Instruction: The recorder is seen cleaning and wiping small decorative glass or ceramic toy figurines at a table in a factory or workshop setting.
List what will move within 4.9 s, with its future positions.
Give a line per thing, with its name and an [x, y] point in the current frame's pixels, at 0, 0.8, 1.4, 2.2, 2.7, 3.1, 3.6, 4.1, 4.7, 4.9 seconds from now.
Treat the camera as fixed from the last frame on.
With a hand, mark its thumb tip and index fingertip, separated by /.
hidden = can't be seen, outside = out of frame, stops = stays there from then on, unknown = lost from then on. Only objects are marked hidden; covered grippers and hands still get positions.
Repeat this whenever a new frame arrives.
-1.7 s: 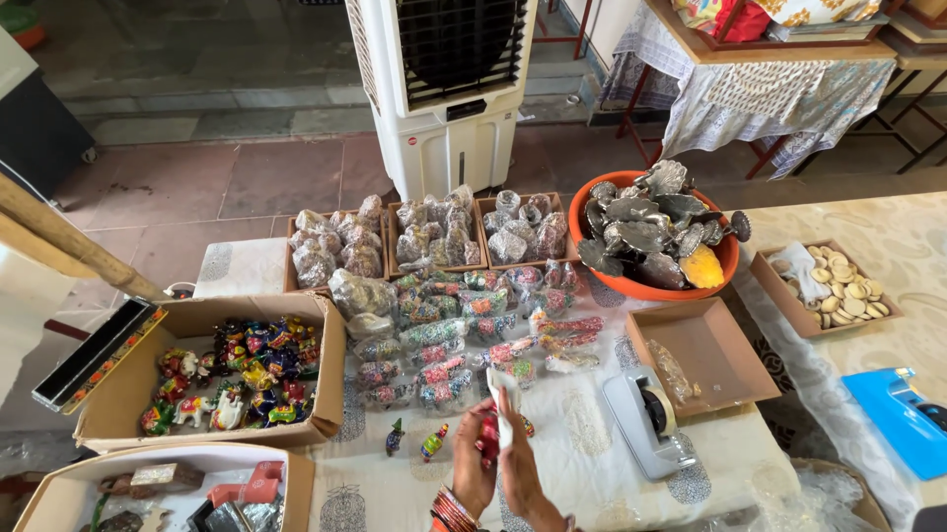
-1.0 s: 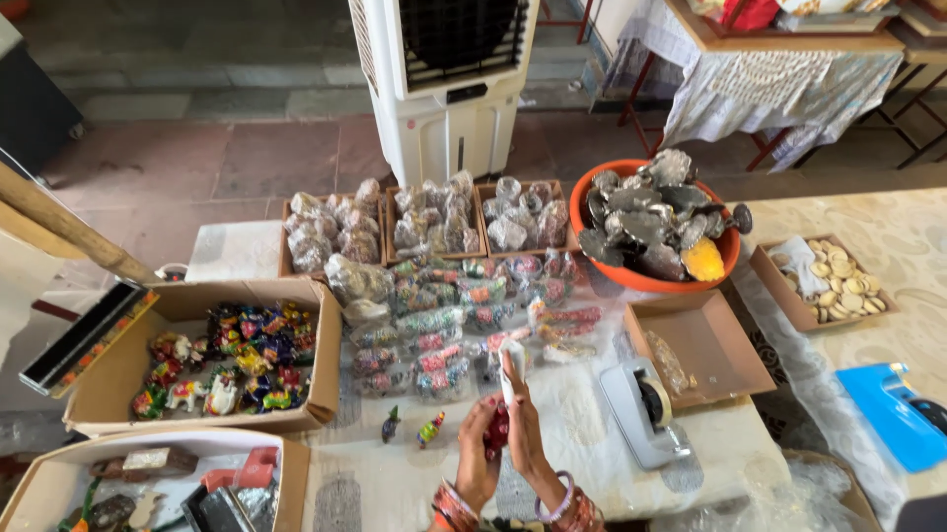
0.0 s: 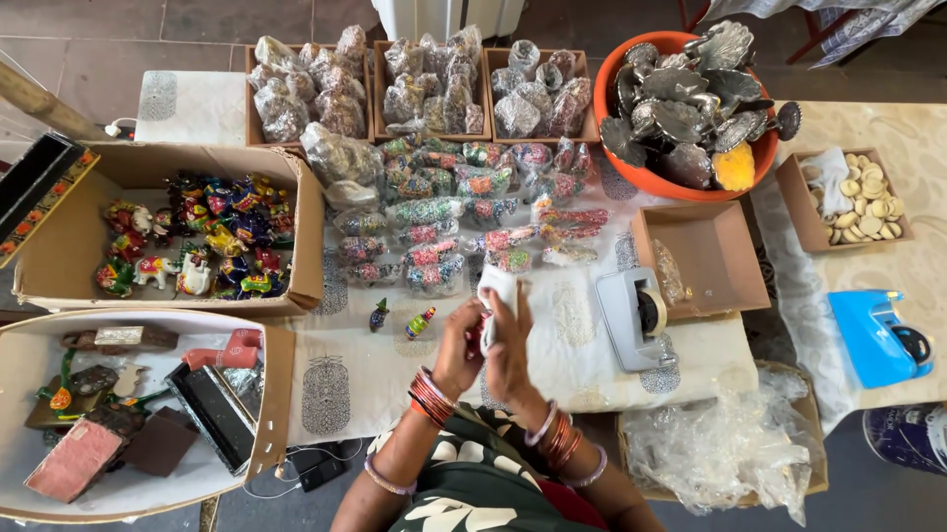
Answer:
red painted elephant figurine: [475, 335] [467, 335] [475, 320] [461, 307] [467, 307] [492, 325] [489, 321] [473, 306] [493, 320] [476, 309]
white wiping cloth: [496, 296] [477, 286] [478, 277] [480, 306] [481, 300] [493, 284] [491, 272] [493, 288] [498, 265] [487, 279]
left hand: [473, 306]/[489, 300] [456, 299]/[479, 306] [464, 300]/[486, 292] [440, 293]/[462, 275] [464, 301]/[478, 298] [479, 308]/[497, 306] [458, 297]/[477, 302] [446, 295]/[463, 297] [480, 311]/[492, 314] [464, 305]/[483, 310]
right hand: [491, 348]/[496, 292] [476, 319]/[468, 291] [503, 295]/[490, 266] [483, 342]/[495, 294] [490, 331]/[490, 293] [513, 287]/[492, 272] [518, 305]/[512, 275] [494, 335]/[500, 294] [510, 305]/[505, 268] [498, 318]/[489, 286]

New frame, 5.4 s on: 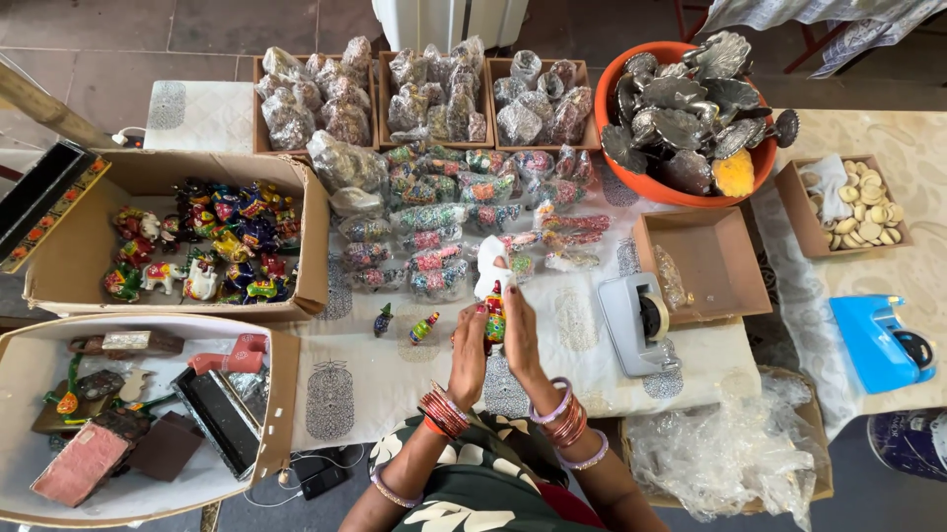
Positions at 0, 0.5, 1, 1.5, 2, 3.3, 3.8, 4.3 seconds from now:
red painted elephant figurine: [494, 318] [479, 317] [463, 316] [449, 296] [461, 300] [462, 308] [446, 285] [470, 306]
white wiping cloth: [491, 267] [490, 269] [483, 295] [469, 322] [478, 319] [480, 318] [462, 323] [485, 329]
left hand: [478, 312]/[490, 306] [478, 313]/[485, 302] [435, 307]/[469, 284] [447, 295]/[449, 271] [461, 300]/[465, 276] [454, 296]/[462, 275] [443, 292]/[450, 270] [459, 299]/[471, 279]
right hand: [514, 290]/[500, 264] [493, 298]/[487, 267] [479, 337]/[474, 293] [464, 365]/[463, 321] [489, 364]/[491, 309] [470, 363]/[479, 313] [469, 375]/[467, 321] [486, 348]/[492, 306]

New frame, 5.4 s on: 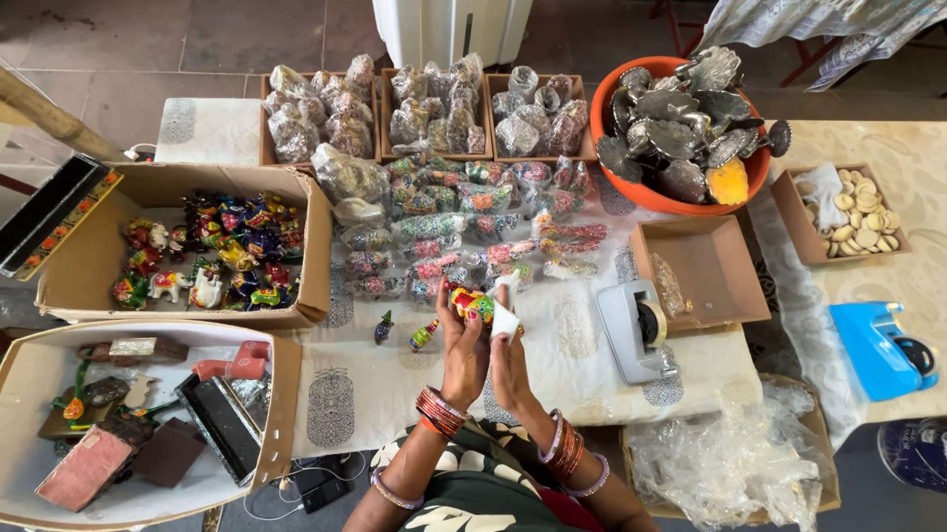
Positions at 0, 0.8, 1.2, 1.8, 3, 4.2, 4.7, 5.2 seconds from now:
red painted elephant figurine: [472, 306] [473, 314] [461, 305] [464, 301] [464, 316] [461, 306] [466, 328] [470, 351]
white wiping cloth: [505, 306] [493, 298] [481, 332] [470, 331] [478, 334] [469, 331] [474, 328] [487, 309]
left hand: [474, 315]/[446, 280] [476, 316]/[472, 286] [466, 311]/[463, 283] [461, 310]/[469, 288] [460, 310]/[465, 305] [454, 309]/[463, 308] [461, 313]/[473, 308] [469, 315]/[483, 320]
right hand: [502, 337]/[501, 292] [496, 317]/[492, 280] [481, 358]/[487, 311] [461, 358]/[473, 310] [469, 364]/[482, 321] [457, 364]/[463, 318] [466, 359]/[475, 317] [481, 332]/[488, 295]

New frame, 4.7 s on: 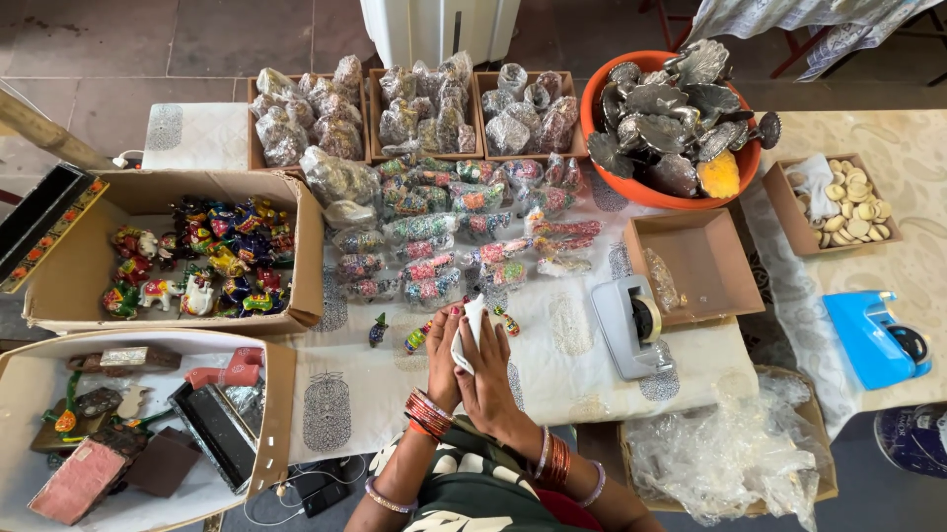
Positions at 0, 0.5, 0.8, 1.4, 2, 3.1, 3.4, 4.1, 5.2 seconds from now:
red painted elephant figurine: [460, 331] [466, 353] [462, 349] [459, 319] [459, 327] [464, 350] [469, 384] hidden [483, 348]
white wiping cloth: [468, 331] [480, 312] [481, 316] [476, 326] [485, 319] [480, 356] [461, 348] [455, 342] [477, 295]
left hand: [454, 316]/[467, 310] [463, 318]/[477, 322] [451, 315]/[466, 317] [458, 319]/[456, 316] [463, 315]/[462, 312] [464, 318]/[484, 324] [468, 331]/[479, 341] [459, 324]/[481, 321] [475, 314]/[483, 318]
right hand: [460, 363]/[468, 320] [474, 335]/[481, 297] [469, 345]/[473, 303] [463, 353]/[474, 309] [471, 348]/[481, 307] [486, 386]/[466, 347] [479, 364]/[466, 321] [476, 371]/[466, 330] [502, 310]/[491, 279]

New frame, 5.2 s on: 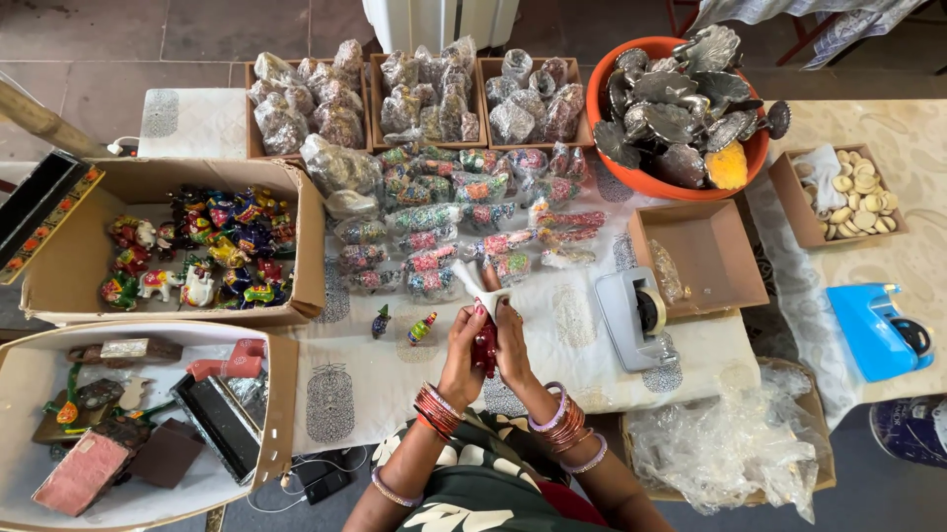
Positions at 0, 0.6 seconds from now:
left hand: [476, 308]/[484, 311] [454, 302]/[467, 298]

